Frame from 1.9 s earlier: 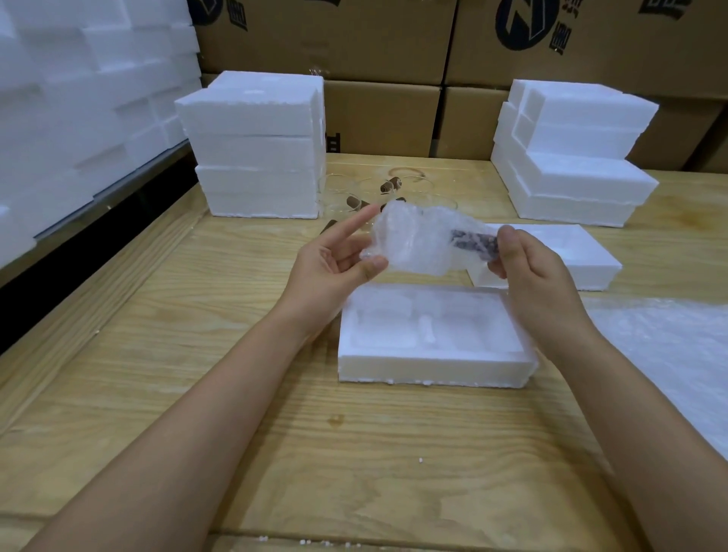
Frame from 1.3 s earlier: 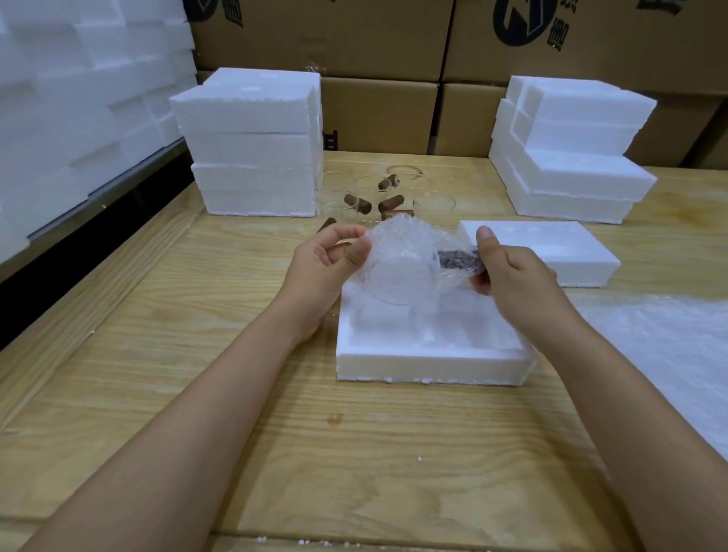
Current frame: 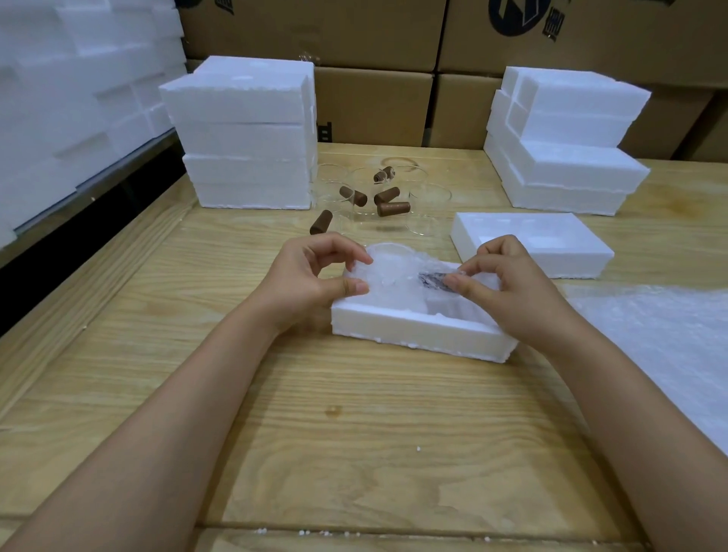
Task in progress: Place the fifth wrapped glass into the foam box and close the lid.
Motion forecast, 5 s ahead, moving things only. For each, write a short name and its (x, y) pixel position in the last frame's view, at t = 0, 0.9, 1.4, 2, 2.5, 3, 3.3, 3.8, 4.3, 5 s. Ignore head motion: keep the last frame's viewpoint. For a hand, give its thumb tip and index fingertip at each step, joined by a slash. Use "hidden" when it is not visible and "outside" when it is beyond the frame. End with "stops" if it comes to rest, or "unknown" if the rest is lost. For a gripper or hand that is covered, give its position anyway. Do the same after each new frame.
white foam box base: (423, 316) (437, 304) (433, 320) (433, 320) (433, 320) (433, 324) (427, 324) (418, 306) (404, 293) (193, 271)
white foam box lid: (537, 239) (541, 190) (432, 167) (441, 254) (442, 262) (437, 258) (433, 259) (424, 247) (409, 234) (194, 215)
left hand: (364, 293)/(367, 264) (386, 283)/(377, 263) (317, 198)/(331, 195) (361, 238)/(362, 219) (363, 242)/(375, 227) (383, 306)/(370, 213) (372, 323)/(362, 215) (356, 306)/(350, 209) (348, 279)/(344, 204) (102, 216)/(128, 228)
right hand: (442, 277)/(450, 282) (534, 237)/(529, 222) (507, 214)/(497, 182) (497, 237)/(495, 209) (489, 234)/(506, 217) (514, 248)/(493, 211) (507, 297)/(493, 235) (464, 316)/(476, 226) (448, 295)/(471, 213) (227, 275)/(259, 191)

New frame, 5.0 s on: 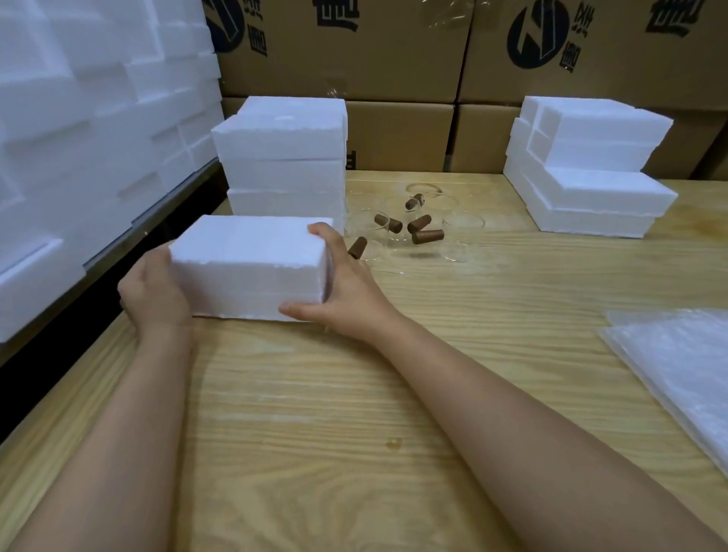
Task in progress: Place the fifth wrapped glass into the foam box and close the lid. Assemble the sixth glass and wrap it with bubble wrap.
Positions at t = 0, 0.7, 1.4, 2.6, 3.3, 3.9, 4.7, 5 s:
white foam box base: (248, 304) (270, 270) (273, 260) stops
white foam box lid: (250, 250) (273, 222) (275, 215) stops
clear glass cup with wooden handle: (377, 252) (377, 252) (377, 252) (396, 251) (434, 263) (445, 268) (449, 272) (444, 262)
left hand: (163, 252)/(187, 263) (193, 224)/(204, 213) (192, 210)/(182, 203) (368, 258)/(350, 250) (456, 286)/(437, 277) (467, 298)/(434, 246) (440, 293)/(435, 234) (420, 284)/(414, 231)
right hand: (279, 307)/(308, 225) (322, 253)/(327, 220) (332, 270)/(333, 193) (457, 282)/(458, 289) (433, 263)/(436, 257) (467, 256)/(468, 261) (441, 236)/(470, 258) (408, 272)/(449, 253)

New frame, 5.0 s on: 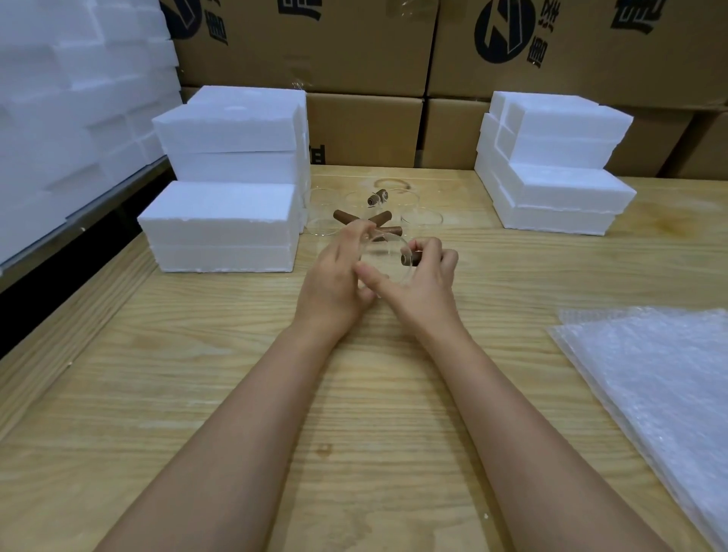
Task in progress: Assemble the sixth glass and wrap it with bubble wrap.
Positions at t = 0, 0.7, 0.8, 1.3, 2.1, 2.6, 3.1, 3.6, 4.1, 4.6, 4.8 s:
clear glass cup with wooden handle: (387, 259) (369, 257) (371, 257) (386, 269) (369, 259) (370, 244) (385, 257) (385, 265) (388, 263) (377, 255) (389, 263)
left hand: (373, 283)/(366, 228) (383, 278)/(366, 223) (389, 282)/(368, 226) (373, 291)/(378, 232) (384, 283)/(373, 224) (398, 283)/(347, 195) (408, 292)/(380, 204) (405, 287)/(395, 225) (393, 296)/(393, 235) (402, 280)/(383, 223) (405, 290)/(393, 228)
right hand: (354, 271)/(400, 250) (390, 252)/(388, 248) (393, 244)/(393, 254) (360, 259)/(402, 265) (390, 260)/(394, 258) (414, 242)/(416, 232) (430, 233)/(424, 254) (396, 230)/(413, 245) (358, 268)/(406, 247) (386, 253)/(395, 244) (413, 232)/(408, 262)

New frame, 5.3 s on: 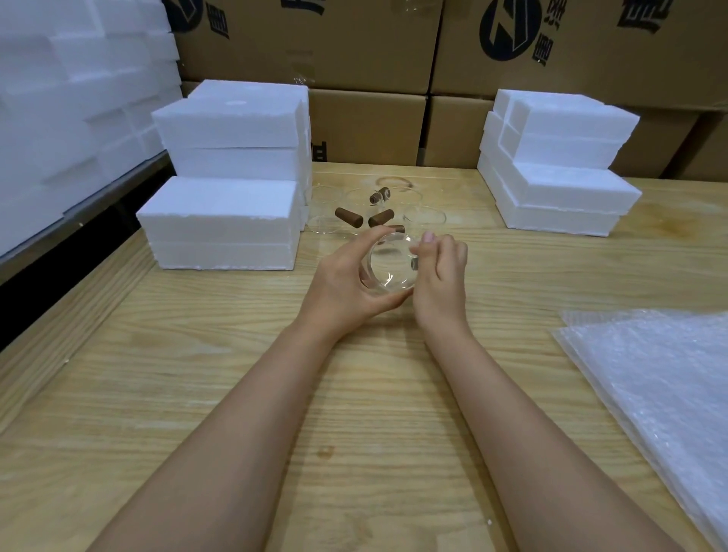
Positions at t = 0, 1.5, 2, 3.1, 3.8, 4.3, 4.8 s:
clear glass cup with wooden handle: (391, 262) (387, 259) (383, 246) (392, 225) (394, 225) (390, 225) (400, 231)
left hand: (408, 289)/(394, 229) (420, 292)/(391, 220) (369, 225)/(394, 244) (365, 229)/(391, 232) (387, 238)/(385, 216) (383, 237)/(382, 214) (388, 248)/(371, 230)
right hand: (424, 233)/(410, 252) (453, 225)/(439, 241) (431, 227)/(432, 228) (417, 229)/(402, 245) (384, 236)/(417, 225) (409, 231)/(399, 227) (395, 232)/(419, 229)

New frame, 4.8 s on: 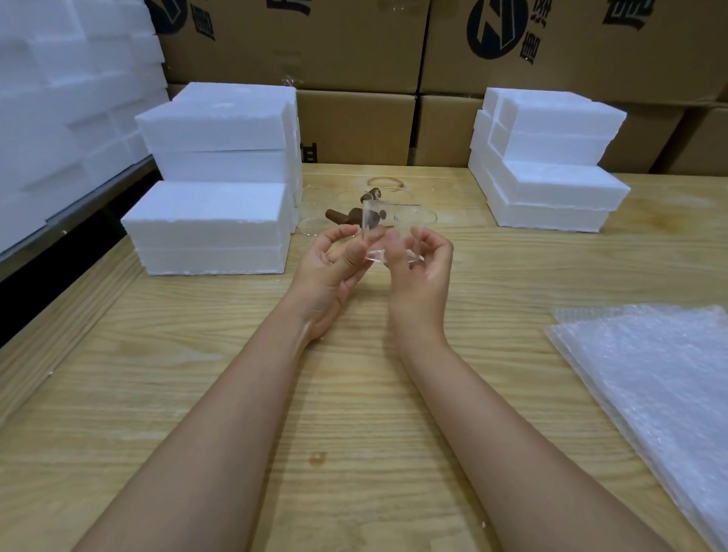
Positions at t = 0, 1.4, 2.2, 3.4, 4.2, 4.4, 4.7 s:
clear glass cup with wooden handle: (389, 232) (389, 239) (392, 247) (387, 262) (356, 262) (353, 263) (355, 257)
left hand: (377, 249)/(361, 231) (383, 244)/(390, 239) (371, 238)/(373, 225) (396, 278)/(382, 234) (355, 227)/(382, 241) (348, 225)/(379, 234) (344, 225)/(374, 237)
right hand: (384, 233)/(409, 230) (419, 225)/(386, 237) (423, 223)/(377, 237) (441, 228)/(432, 250) (350, 246)/(366, 242) (347, 248)/(347, 232) (369, 229)/(355, 240)

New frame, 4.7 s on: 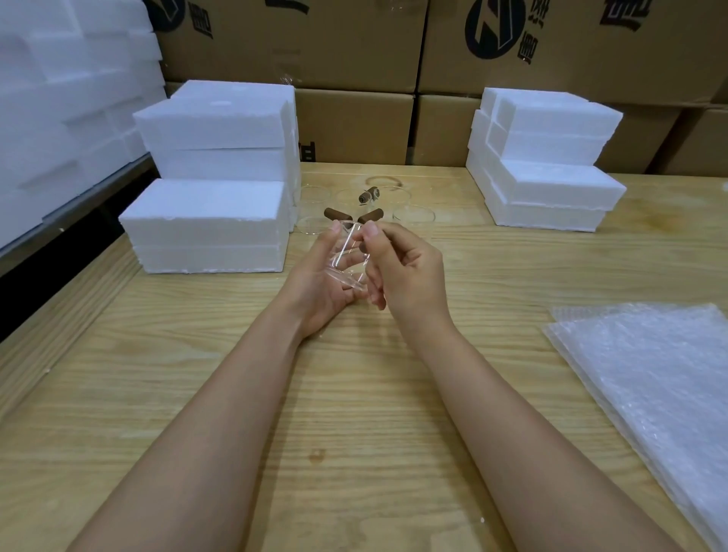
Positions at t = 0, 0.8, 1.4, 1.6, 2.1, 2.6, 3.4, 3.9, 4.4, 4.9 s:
clear glass cup with wooden handle: (354, 255) (352, 250) (362, 242) (359, 240) (353, 247) (352, 246) (378, 258) (374, 258) (383, 255) (376, 252)
left hand: (343, 223)/(373, 235) (364, 219)/(372, 234) (388, 273)/(354, 214) (385, 269)/(351, 211) (357, 245)/(371, 236) (349, 240)/(369, 232) (409, 292)/(364, 238) (394, 285)/(356, 232) (407, 291)/(371, 225) (406, 288)/(361, 233)
right hand: (368, 227)/(354, 238) (373, 233)/(375, 231) (420, 228)/(407, 251) (413, 225)/(403, 245) (356, 238)/(369, 228) (355, 255)/(355, 222) (414, 254)/(412, 246) (414, 253)/(411, 256) (425, 253)/(425, 256) (420, 247)/(428, 243)

